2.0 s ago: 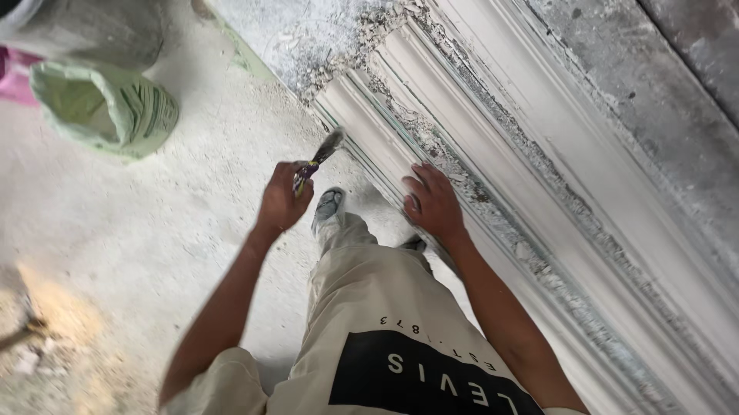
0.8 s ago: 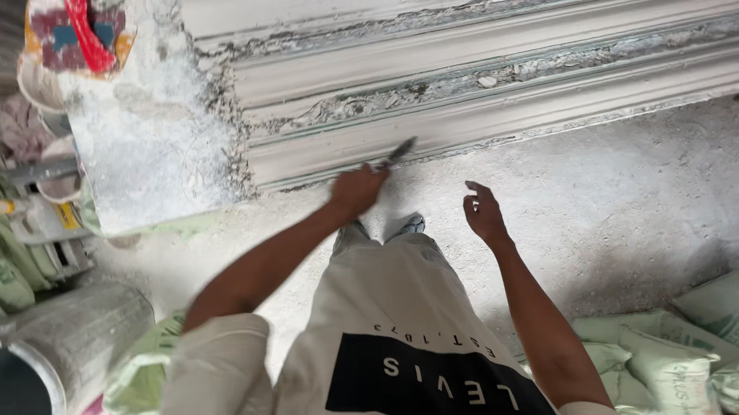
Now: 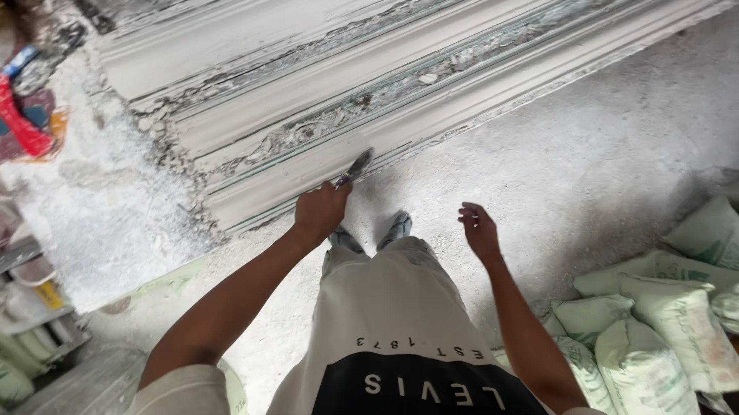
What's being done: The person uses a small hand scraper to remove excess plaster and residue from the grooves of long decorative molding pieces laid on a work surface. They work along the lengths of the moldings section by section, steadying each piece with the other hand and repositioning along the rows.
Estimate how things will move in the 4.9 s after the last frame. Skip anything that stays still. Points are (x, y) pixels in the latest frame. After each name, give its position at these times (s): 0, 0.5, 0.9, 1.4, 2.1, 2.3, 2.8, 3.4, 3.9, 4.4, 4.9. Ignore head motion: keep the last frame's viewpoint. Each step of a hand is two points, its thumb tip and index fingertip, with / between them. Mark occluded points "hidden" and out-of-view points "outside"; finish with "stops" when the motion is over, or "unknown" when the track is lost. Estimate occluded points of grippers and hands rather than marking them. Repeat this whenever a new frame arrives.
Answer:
small metal hand scraper with purple handle: (351, 172) (400, 147) (392, 150) (380, 150) (494, 105) (494, 111) (502, 106) (480, 111) (515, 99) (534, 96) (561, 86)
left hand: (342, 195)/(351, 183) (390, 166)/(395, 161) (382, 174)/(392, 160) (382, 168)/(381, 159) (487, 126)/(488, 118) (487, 133)/(490, 122) (493, 128)/(494, 120) (480, 130)/(480, 121) (515, 114)/(515, 110) (527, 118)/(528, 108) (551, 107)/(555, 97)
right hand: (465, 208)/(461, 199) (479, 208)/(476, 200) (508, 191)/(502, 185) (572, 113)/(564, 105) (550, 87)/(571, 53) (555, 92)/(570, 56) (581, 78)/(615, 47) (628, 43)/(660, 18) (625, 49)/(656, 28) (632, 46)/(661, 26) (634, 45)/(665, 26)

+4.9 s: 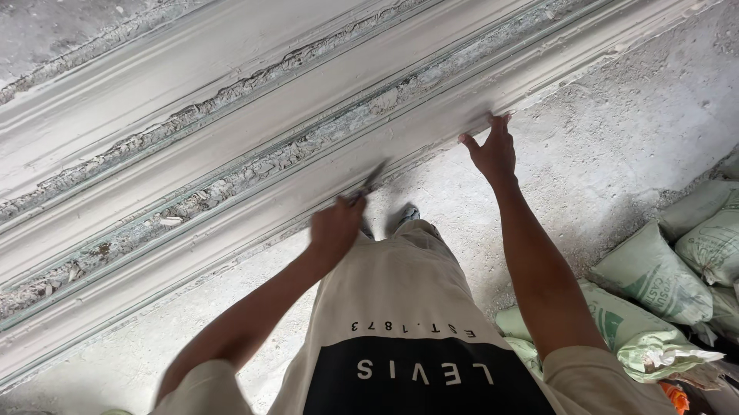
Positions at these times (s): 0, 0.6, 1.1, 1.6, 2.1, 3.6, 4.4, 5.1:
small metal hand scraper with purple handle: (366, 187) (409, 158) (445, 134) (399, 157) (444, 136) (586, 68) (655, 32) (634, 35)
left hand: (354, 213)/(361, 198) (402, 180)/(406, 168) (438, 153)/(439, 148) (401, 171)/(405, 162) (442, 154)/(444, 143) (584, 87)/(585, 76) (656, 50)/(654, 42) (632, 55)/(628, 51)
right hand: (451, 132)/(485, 106) (455, 130)/(489, 98) (478, 136)/(499, 97) (540, 76)/(593, 27) (572, 69)/(593, 25) (692, 6)/outside (686, 11)/outside outside

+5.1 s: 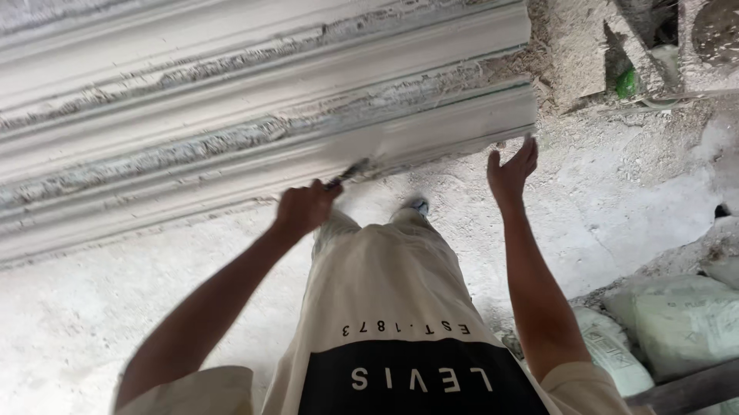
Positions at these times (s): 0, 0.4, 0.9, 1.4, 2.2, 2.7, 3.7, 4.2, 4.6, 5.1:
small metal hand scraper with purple handle: (343, 178) (328, 174) (352, 170) (361, 170) (385, 165) (414, 159) (485, 172) (311, 206) (208, 270) (96, 360)
left hand: (330, 197)/(337, 190) (329, 192)/(336, 184) (336, 191)/(345, 182) (343, 192)/(355, 180) (376, 184)/(384, 176) (415, 177)/(421, 170) (467, 191)/(485, 173) (326, 226)/(308, 215) (224, 278)/(207, 274) (109, 360)/(106, 358)
right hand: (489, 142)/(537, 116) (489, 128)/(535, 96) (491, 127)/(535, 97) (494, 130)/(538, 103) (495, 129)/(535, 102) (497, 129)/(536, 105) (533, 178)/(528, 182) (388, 184)/(403, 192) (262, 243)/(260, 243) (132, 319)/(152, 308)

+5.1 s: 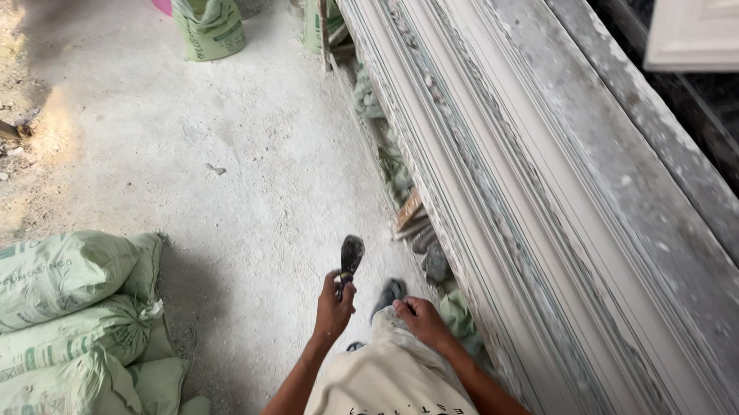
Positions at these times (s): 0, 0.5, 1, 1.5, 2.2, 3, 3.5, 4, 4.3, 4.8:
small metal hand scraper with purple handle: (348, 267) (348, 160) (390, 103) (414, 59) (404, 58) (406, 38) (416, 22) (413, 24) (419, 29) (406, 9)
left hand: (351, 283)/(345, 272) (347, 168)/(344, 167) (392, 109)/(386, 112) (400, 41)/(401, 46) (398, 41)/(414, 21) (393, 9)/outside (410, 14)/(417, 11) (408, 21)/(408, 21) (410, 37)/(411, 38) (402, 24)/(404, 23)
right hand: (392, 302)/(397, 313) (375, 177)/(367, 172) (385, 120)/(397, 104) (406, 65)/(416, 61) (400, 61)/(408, 62) (402, 39)/(409, 41) (411, 25)/(420, 24) (412, 26)/(419, 27) (415, 29)/(422, 31) (406, 14)/(413, 13)

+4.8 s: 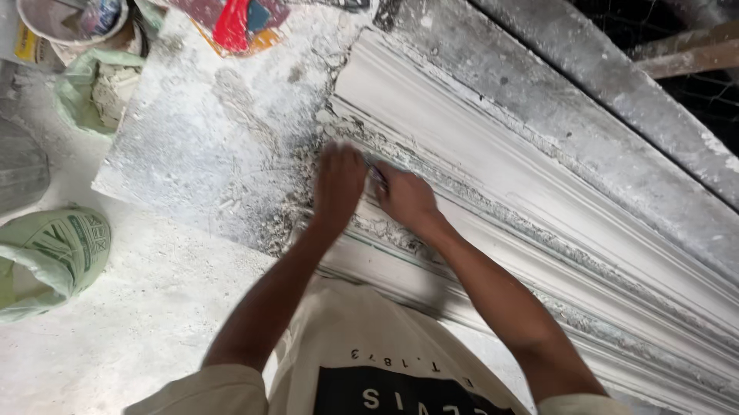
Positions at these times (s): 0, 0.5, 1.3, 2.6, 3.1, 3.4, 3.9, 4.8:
small metal hand scraper with purple handle: (374, 174) (370, 169) (402, 162) (442, 195) (399, 178) (362, 161) (391, 178) (386, 164)
left hand: (368, 177)/(366, 168) (359, 174)/(355, 154) (348, 209)/(345, 194) (418, 197)/(438, 191) (353, 171)/(383, 172) (313, 152)/(359, 163) (351, 171)/(382, 174) (381, 169)/(374, 159)
right hand: (388, 193)/(386, 170) (383, 188)/(379, 163) (409, 179)/(405, 178) (500, 277)/(527, 274) stops

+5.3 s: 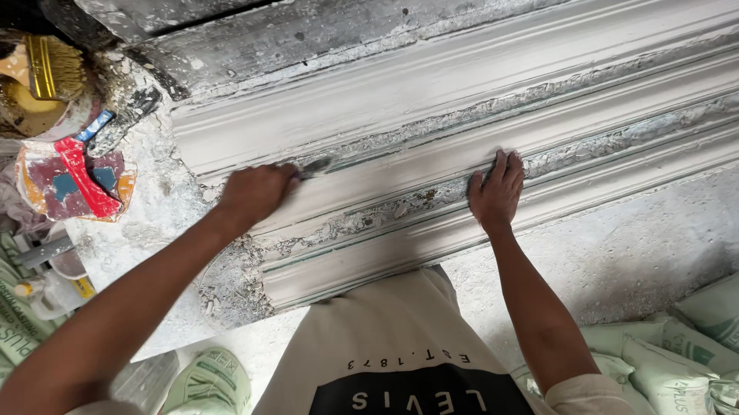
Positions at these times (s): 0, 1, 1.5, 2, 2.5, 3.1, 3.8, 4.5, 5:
small metal hand scraper with purple handle: (304, 173) (347, 174) (359, 171) (378, 163) (400, 154) (403, 156) (359, 158) (411, 141) (404, 144)
left hand: (294, 182)/(287, 179) (324, 188)/(335, 177) (337, 187)/(348, 172) (357, 178)/(367, 164) (384, 168)/(387, 161) (390, 165)/(399, 158) (353, 163)/(350, 150) (396, 151)/(388, 147) (403, 152)/(396, 147)
right hand: (478, 172)/(502, 148) (477, 175)/(503, 150) (478, 174)/(504, 150) (478, 172)/(504, 147) (478, 170)/(504, 144) (475, 175)/(499, 151) (520, 160)/(536, 137) (555, 156)/(574, 129) (557, 156)/(576, 130)

